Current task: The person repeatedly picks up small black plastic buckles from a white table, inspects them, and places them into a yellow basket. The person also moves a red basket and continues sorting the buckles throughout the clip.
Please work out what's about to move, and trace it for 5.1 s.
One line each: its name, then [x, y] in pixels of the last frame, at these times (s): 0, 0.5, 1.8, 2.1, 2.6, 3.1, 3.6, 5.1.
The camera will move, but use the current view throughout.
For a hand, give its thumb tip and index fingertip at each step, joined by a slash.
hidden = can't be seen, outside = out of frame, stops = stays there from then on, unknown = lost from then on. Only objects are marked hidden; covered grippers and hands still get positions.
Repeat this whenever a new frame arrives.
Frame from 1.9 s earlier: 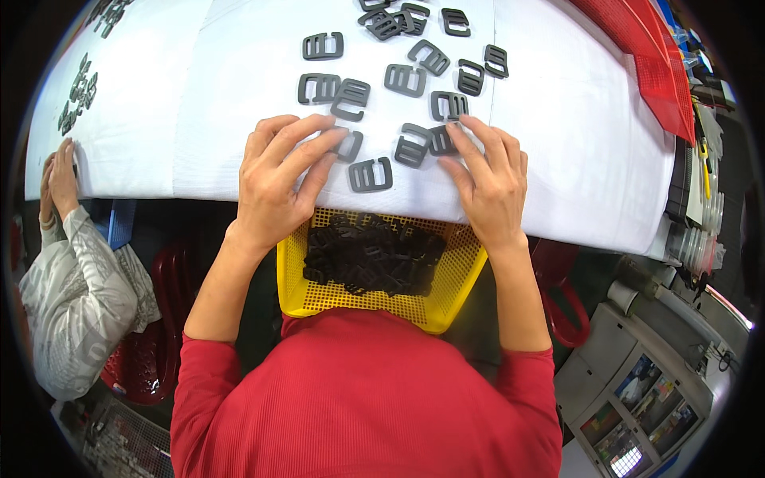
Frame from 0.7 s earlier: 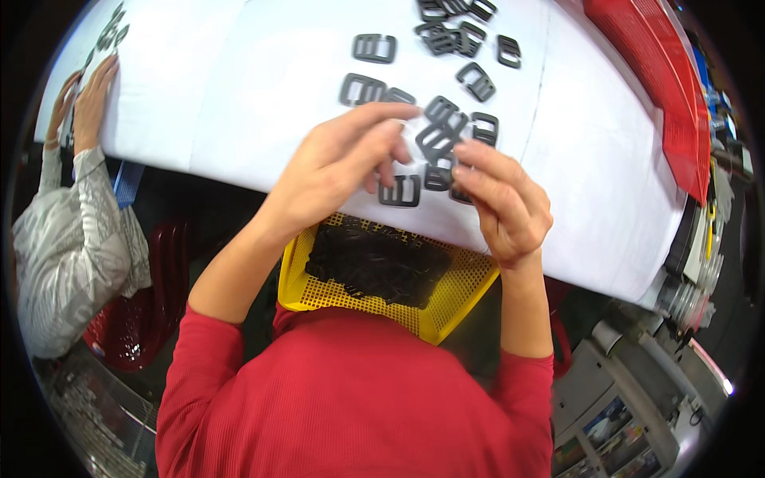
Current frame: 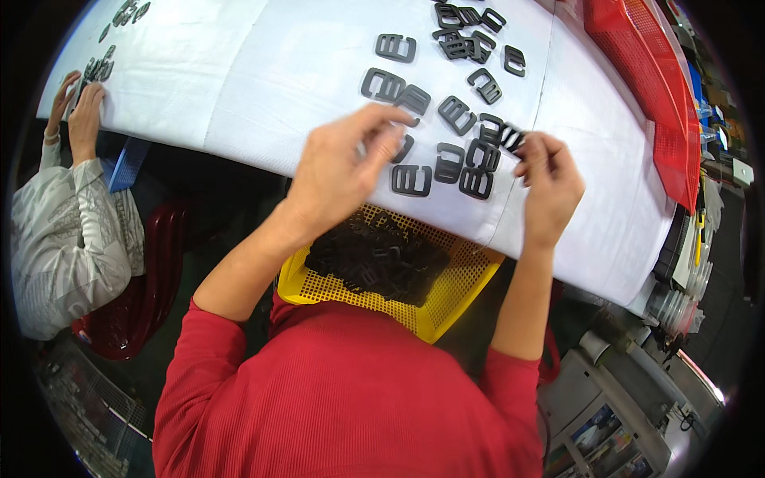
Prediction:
left hand: [398, 134]/[405, 123] [389, 131]/[403, 97] [366, 196]/[379, 71] [360, 203]/[374, 73] [366, 193]/[380, 60] [406, 205]/[430, 112] [450, 151]/[481, 94] [490, 114]/[508, 92]
right hand: [518, 140]/[516, 139] [488, 164]/[497, 143] [485, 143]/[516, 109] [488, 148]/[514, 111] [488, 142]/[513, 106] [420, 176]/[427, 129] [501, 202]/[531, 175] [527, 138]/[533, 133]

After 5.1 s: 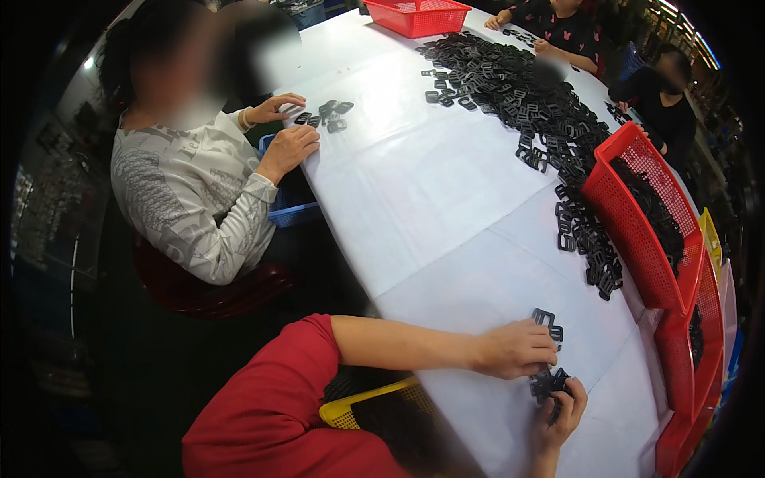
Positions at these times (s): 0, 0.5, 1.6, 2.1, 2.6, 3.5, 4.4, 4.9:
black plastic buckle: hidden hidden hidden [503, 406] [484, 417] stops
black plastic buckle: hidden hidden hidden [544, 432] [509, 442] stops
black plastic buckle: hidden hidden hidden hidden hidden [514, 337] [491, 349] [490, 348]
left hand: [534, 375]/[552, 364] [533, 364]/[559, 357] [541, 337]/[562, 316] [498, 398]/[518, 387] [522, 360]/[535, 347] [492, 329]/[514, 326] [482, 336]/[492, 331] [479, 336]/[495, 328]
right hand: [550, 397]/[555, 395] [550, 396]/[554, 392] [557, 391]/[563, 383] [528, 417]/[549, 407] [548, 382]/[563, 371] [530, 369]/[533, 364] [536, 376]/[546, 373] [536, 375]/[543, 374]

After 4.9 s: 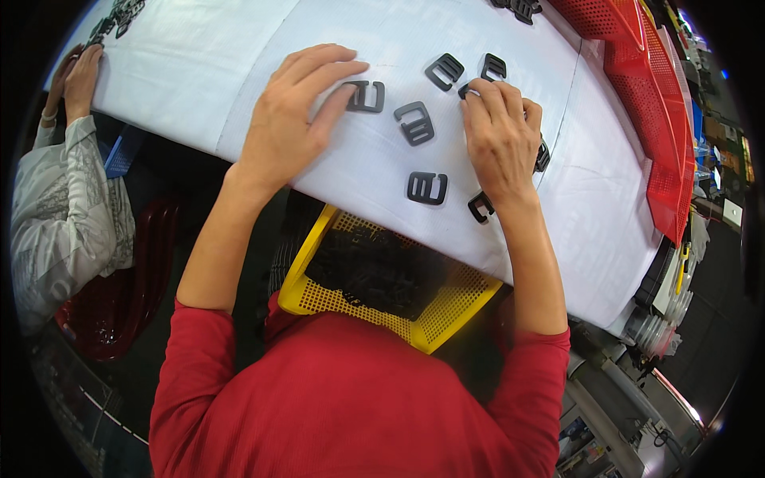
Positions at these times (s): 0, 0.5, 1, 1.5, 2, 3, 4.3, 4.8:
black plastic buckle: [494, 68] [494, 68] [494, 68] [460, 62] [450, 61] stops
black plastic buckle: [471, 92] [473, 101] [447, 170] stops
left hand: [349, 97]/[363, 76] [337, 104]/[354, 80] [336, 104]/[350, 81] [332, 105]/[350, 78] [478, 125]/[498, 106] [513, 89]/[509, 90] [473, 151]/[495, 136] [502, 113]/[509, 93]
right hand: [465, 108]/[473, 103] [472, 111]/[478, 108] [484, 114]/[490, 95] [475, 77]/[470, 56] [532, 156]/[540, 141] [553, 112]/[558, 108] [510, 114]/[512, 100] [524, 150]/[533, 143]

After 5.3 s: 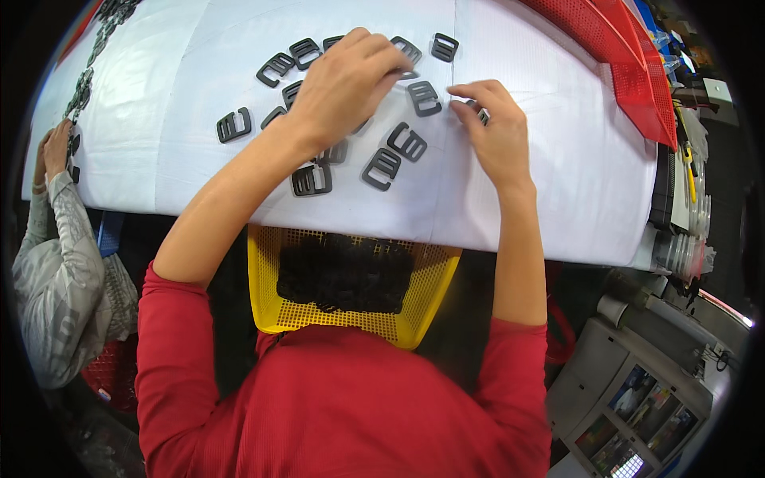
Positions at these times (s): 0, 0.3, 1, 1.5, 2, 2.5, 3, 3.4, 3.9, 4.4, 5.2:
black plastic buckle: [275, 69] [275, 69] [275, 69] [275, 69] [275, 69] [266, 82] hidden hidden hidden hidden hidden
black plastic buckle: [406, 142] [403, 141] [424, 141] [382, 162] hidden hidden hidden hidden hidden hidden hidden
black plastic buckle: hidden hidden hidden hidden hidden hidden hidden hidden hidden [398, 108] [399, 152]
left hand: [394, 83]/[404, 71] [303, 97]/[316, 82] [264, 176]/[272, 160] [268, 143]/[250, 91] [341, 151]/[333, 96] [294, 124]/[285, 80] [331, 197]/[337, 149] [257, 13]/outside outside [317, 49]/[321, 39] [348, 171]/[358, 139]
right hand: [451, 108]/[452, 94] [415, 158]/[409, 133] [433, 152]/[441, 125] [406, 155]/[418, 112] [350, 142]/[354, 96] [419, 134]/[429, 96] [359, 182]/[353, 145] [408, 56]/[407, 30] outside [373, 42]/[367, 34] [398, 169]/[402, 146]

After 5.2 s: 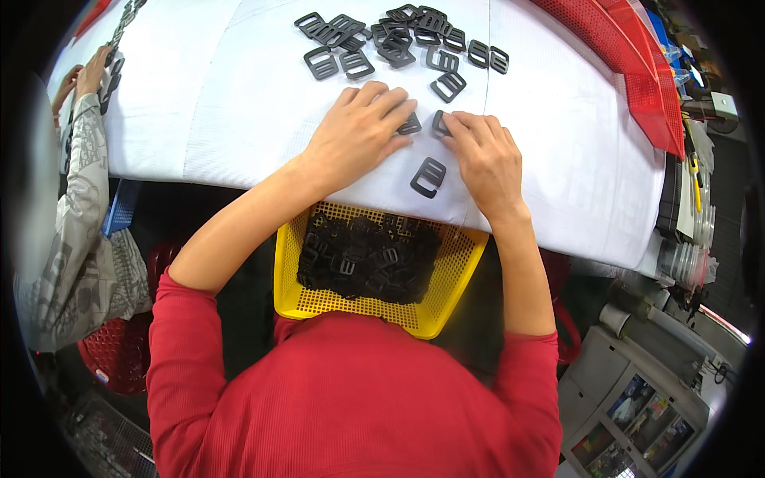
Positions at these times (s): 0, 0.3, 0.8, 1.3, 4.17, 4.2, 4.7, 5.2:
black plastic buckle: [406, 122] [390, 139] stops
black plastic buckle: [445, 124] [419, 158] stops
black plastic buckle: hidden hidden [398, 61] [374, 107] stops
left hand: [394, 136]/[409, 104] [384, 102]/[391, 85] [386, 69]/[393, 52] [432, 42]/[441, 29] [241, 112]/[245, 92] [242, 112]/[246, 92] [248, 116]/[252, 95] [254, 116]/[258, 95]
right hand: [442, 141]/[448, 118] [447, 117]/[455, 100] [457, 94]/[458, 80] [487, 67]/[483, 58] unknown

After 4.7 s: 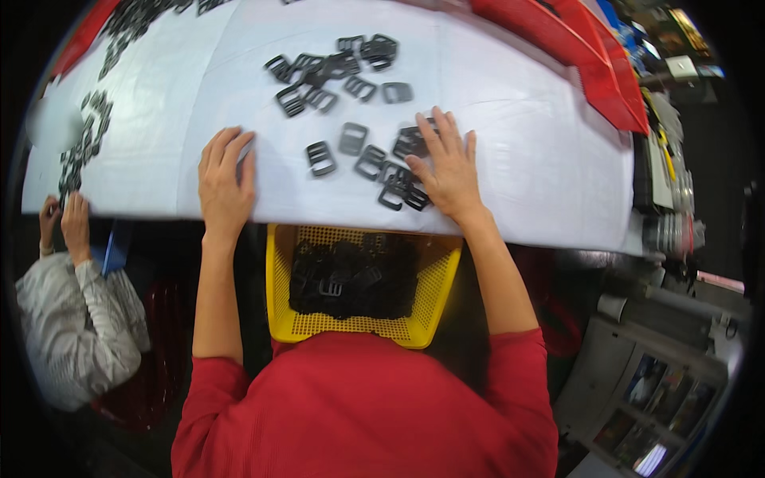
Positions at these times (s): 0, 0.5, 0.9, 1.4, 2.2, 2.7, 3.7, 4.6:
left hand: [245, 154]/[246, 134] [250, 154]/[252, 135] [314, 177]/[319, 149] [296, 152]/[306, 137] [286, 151]/[298, 140] [350, 174]/[354, 123] [321, 154]/[334, 125] [303, 176]/[306, 154]
right hand: [402, 159]/[414, 117] [405, 138]/[403, 119] [405, 142]/[410, 114] [404, 174]/[416, 129] [407, 182]/[418, 158] [385, 155]/[396, 117] [356, 133]/[344, 108] [381, 122]/[382, 109]

